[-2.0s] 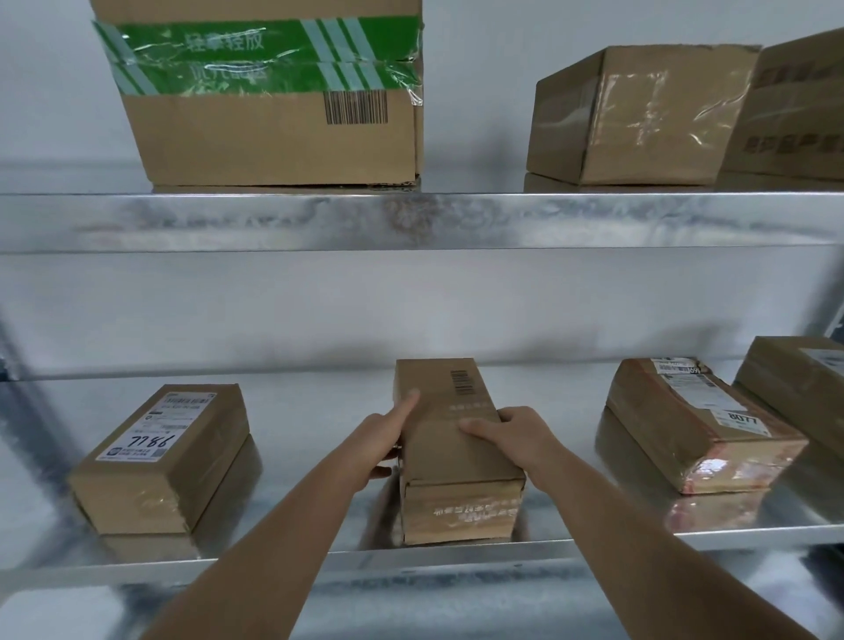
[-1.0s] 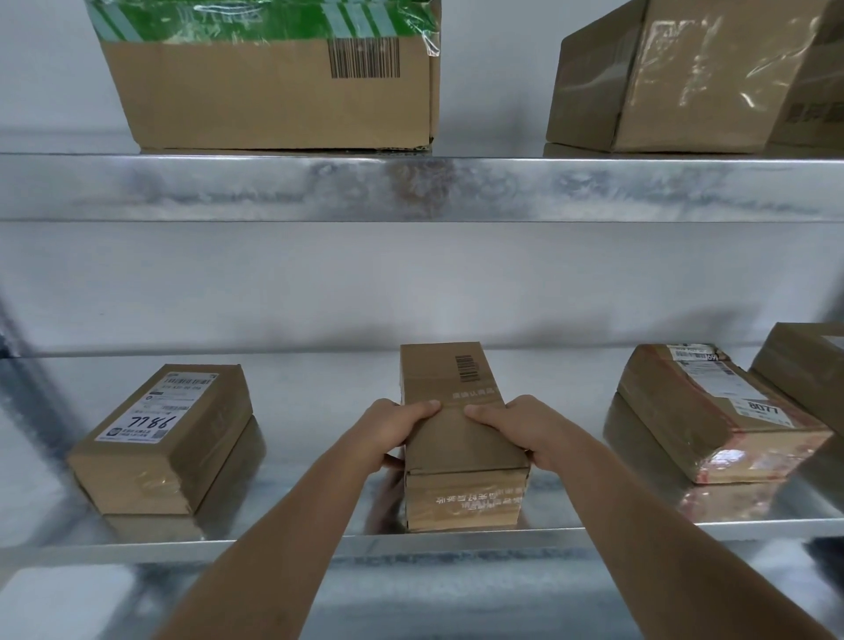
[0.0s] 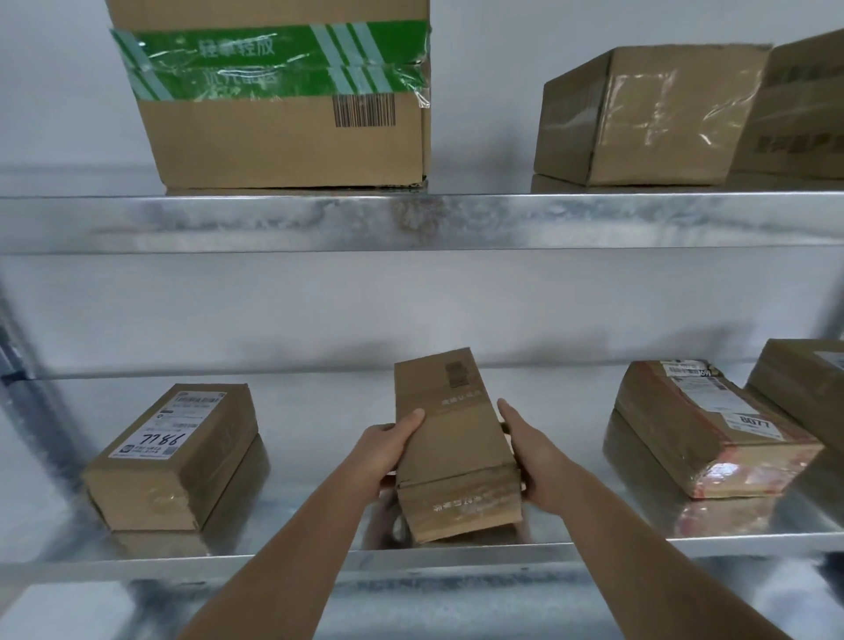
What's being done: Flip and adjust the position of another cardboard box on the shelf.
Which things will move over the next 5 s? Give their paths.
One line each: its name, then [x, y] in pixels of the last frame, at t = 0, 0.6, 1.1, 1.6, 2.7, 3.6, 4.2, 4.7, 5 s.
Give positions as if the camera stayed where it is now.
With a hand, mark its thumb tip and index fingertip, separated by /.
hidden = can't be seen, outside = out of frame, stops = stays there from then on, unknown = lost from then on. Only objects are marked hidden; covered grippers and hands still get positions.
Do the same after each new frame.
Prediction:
long brown cardboard box with clear tape and handwritten label: [452, 443] [464, 443] [462, 446] [462, 447] [456, 404] [461, 420] stops
left hand: [424, 410]/[425, 436] [449, 385]/[447, 425] [451, 404]/[445, 429] [447, 407]/[443, 427] [405, 317]/[424, 365] [454, 342]/[435, 373] [450, 351]/[439, 372] [451, 346]/[437, 371] [447, 334]/[435, 372]
right hand: [493, 398]/[475, 433] [466, 405]/[472, 419] [460, 408]/[466, 428] [461, 413]/[466, 428] [520, 315]/[488, 371] [459, 342]/[477, 370] [465, 351]/[477, 371] [467, 342]/[474, 373] [471, 327]/[474, 372]

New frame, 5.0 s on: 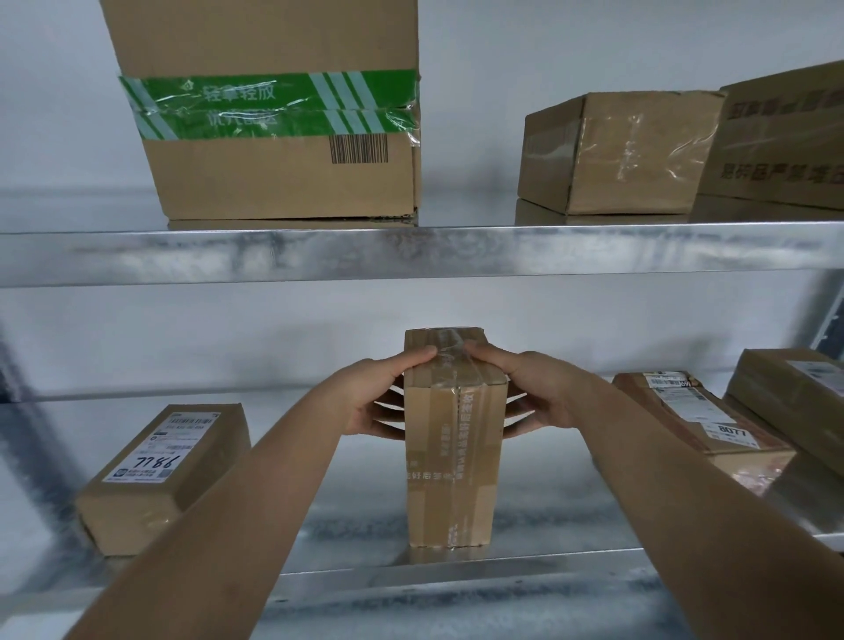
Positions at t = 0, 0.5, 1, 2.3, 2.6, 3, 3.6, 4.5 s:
long brown cardboard box with clear tape and handwritten label: [454, 437] [449, 435] [454, 433] [454, 433] [453, 435] [453, 435] [454, 438] [443, 420]
left hand: [439, 352]/[427, 389] [392, 405]/[415, 424] [409, 435]/[430, 453] [425, 349]/[423, 405] [434, 342]/[415, 394] [446, 357]/[433, 393] [445, 362]/[434, 389] [423, 328]/[435, 377]
right hand: [462, 346]/[466, 388] [492, 425]/[467, 443] [490, 447]/[466, 458] [479, 343]/[473, 398] [465, 353]/[469, 384] [452, 361]/[465, 394] [458, 372]/[466, 394] [458, 344]/[461, 380]

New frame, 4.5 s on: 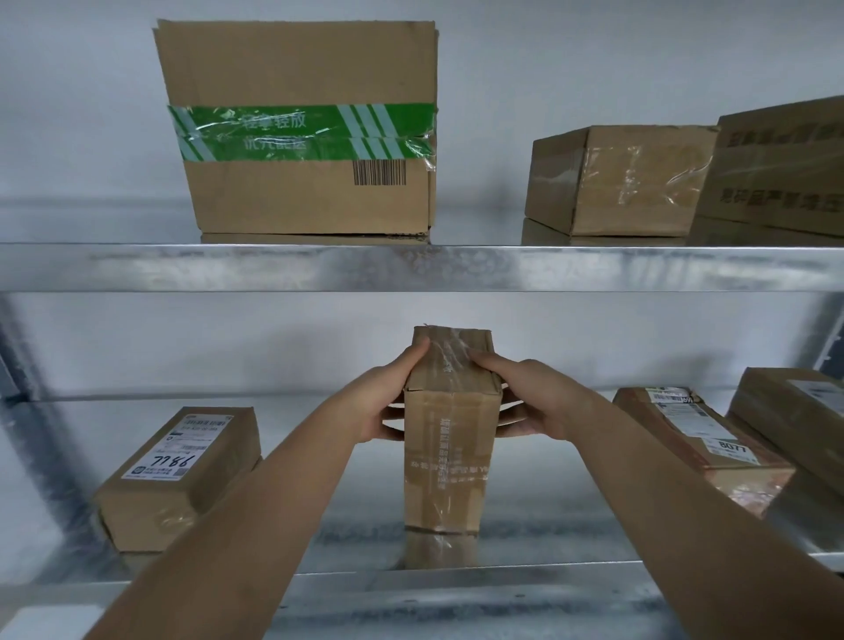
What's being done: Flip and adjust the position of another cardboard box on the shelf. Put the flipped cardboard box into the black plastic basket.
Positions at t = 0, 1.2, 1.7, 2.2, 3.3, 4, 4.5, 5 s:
long brown cardboard box with clear tape and handwritten label: [450, 428] [449, 456] [457, 444] [446, 444] [455, 451] stops
red-striped cardboard box with 8077 sticker: [704, 441] [704, 441] [704, 441] [704, 441] [704, 441] [704, 441] [704, 441] [721, 450]
left hand: [433, 339]/[443, 386] [467, 463]/[441, 414] [413, 446]/[435, 432] [402, 461]/[409, 428] [428, 431]/[445, 453] [433, 418]/[425, 406] [647, 425]/[615, 423] [693, 451]/[712, 473]
right hand: [466, 354]/[468, 390] [488, 460]/[483, 485] [481, 432]/[497, 416] [477, 441]/[483, 426] [487, 454]/[486, 455] [503, 440]/[515, 417] [751, 412]/[730, 402] [756, 447]/[731, 472]

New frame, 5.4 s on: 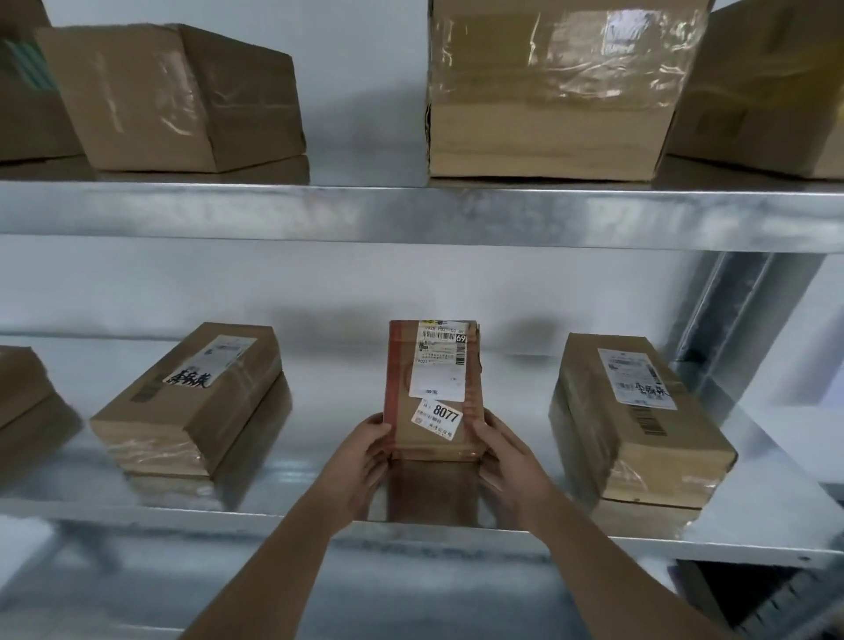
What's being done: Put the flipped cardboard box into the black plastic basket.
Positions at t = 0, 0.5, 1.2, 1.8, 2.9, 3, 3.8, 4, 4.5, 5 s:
left hand: [390, 427]/[401, 420] [383, 442]/[385, 425] [385, 446]/[388, 424] [380, 442]/[386, 418] [401, 450]/[405, 428] [400, 449]/[405, 428] [361, 433]/[363, 432] [364, 441]/[374, 426] [372, 434]/[390, 418] [372, 435]/[391, 417]
right hand: [470, 424]/[462, 413] [465, 455]/[462, 429] [466, 452]/[461, 428] [488, 446]/[476, 423] [467, 443]/[449, 425] [469, 443]/[451, 424] [470, 449]/[457, 426] [476, 449]/[463, 427] [477, 444]/[470, 421] [477, 444]/[470, 423]

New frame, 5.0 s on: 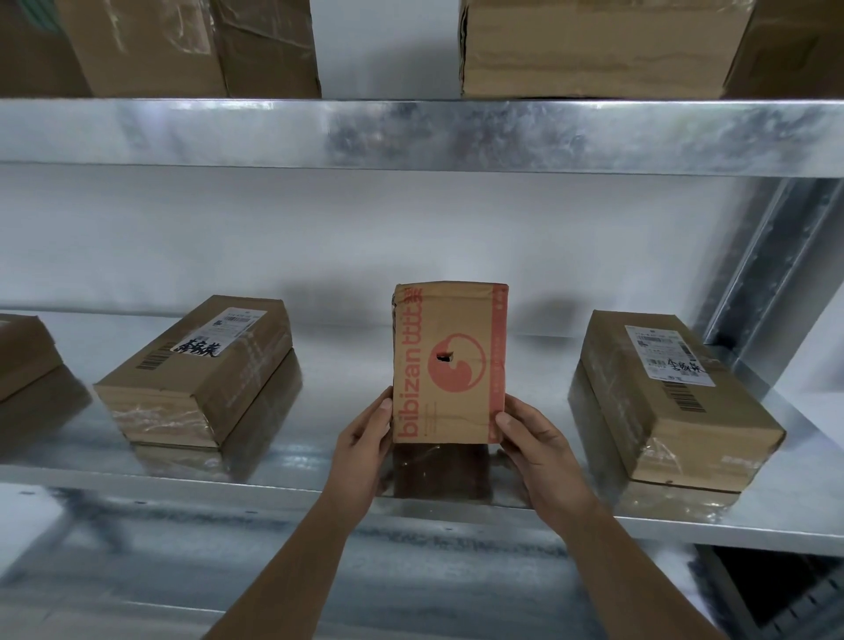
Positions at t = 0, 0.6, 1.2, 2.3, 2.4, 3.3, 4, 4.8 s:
red-striped cardboard box with 8077 sticker: [450, 363] [450, 358] [419, 360] [469, 393] [457, 392] [444, 385] [462, 489] hidden
left hand: [387, 407]/[406, 389] [388, 407]/[401, 388] [404, 376]/[391, 371] [415, 375]/[423, 396] [402, 382]/[428, 401] [396, 375]/[423, 390] [355, 481]/[426, 502] unknown
right hand: [499, 418]/[490, 397] [499, 411]/[488, 395] [463, 404]/[455, 397] [501, 383]/[487, 400] [491, 389]/[474, 404] [498, 389]/[464, 409] [575, 518]/[515, 535] unknown

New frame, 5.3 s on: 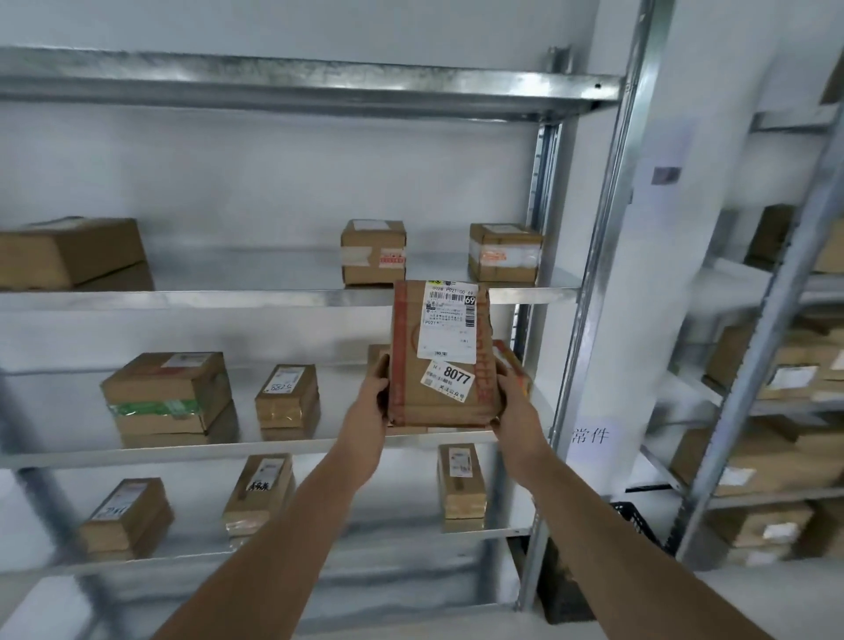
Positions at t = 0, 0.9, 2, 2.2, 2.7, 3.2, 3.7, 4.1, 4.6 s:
red-striped cardboard box with 8077 sticker: [442, 354] [578, 368] [689, 361] [686, 363] [677, 393] [635, 473] [607, 519] [608, 525] [613, 516]
left hand: [386, 382]/[406, 357] [521, 395]/[547, 375] [663, 374]/[671, 361] [665, 377]/[668, 366] [672, 399]/[660, 397] [628, 480]/[628, 475] [601, 523]/[600, 524] [602, 531]/[604, 529] [603, 511]/[590, 511]
right hand: [497, 371]/[476, 357] [637, 398]/[612, 381] [727, 371]/[709, 367] [720, 370]/[705, 366] [700, 395]/[692, 398] [654, 475]/[647, 477] [623, 523]/[616, 523] [625, 530]/[619, 531] [623, 515]/[618, 517]

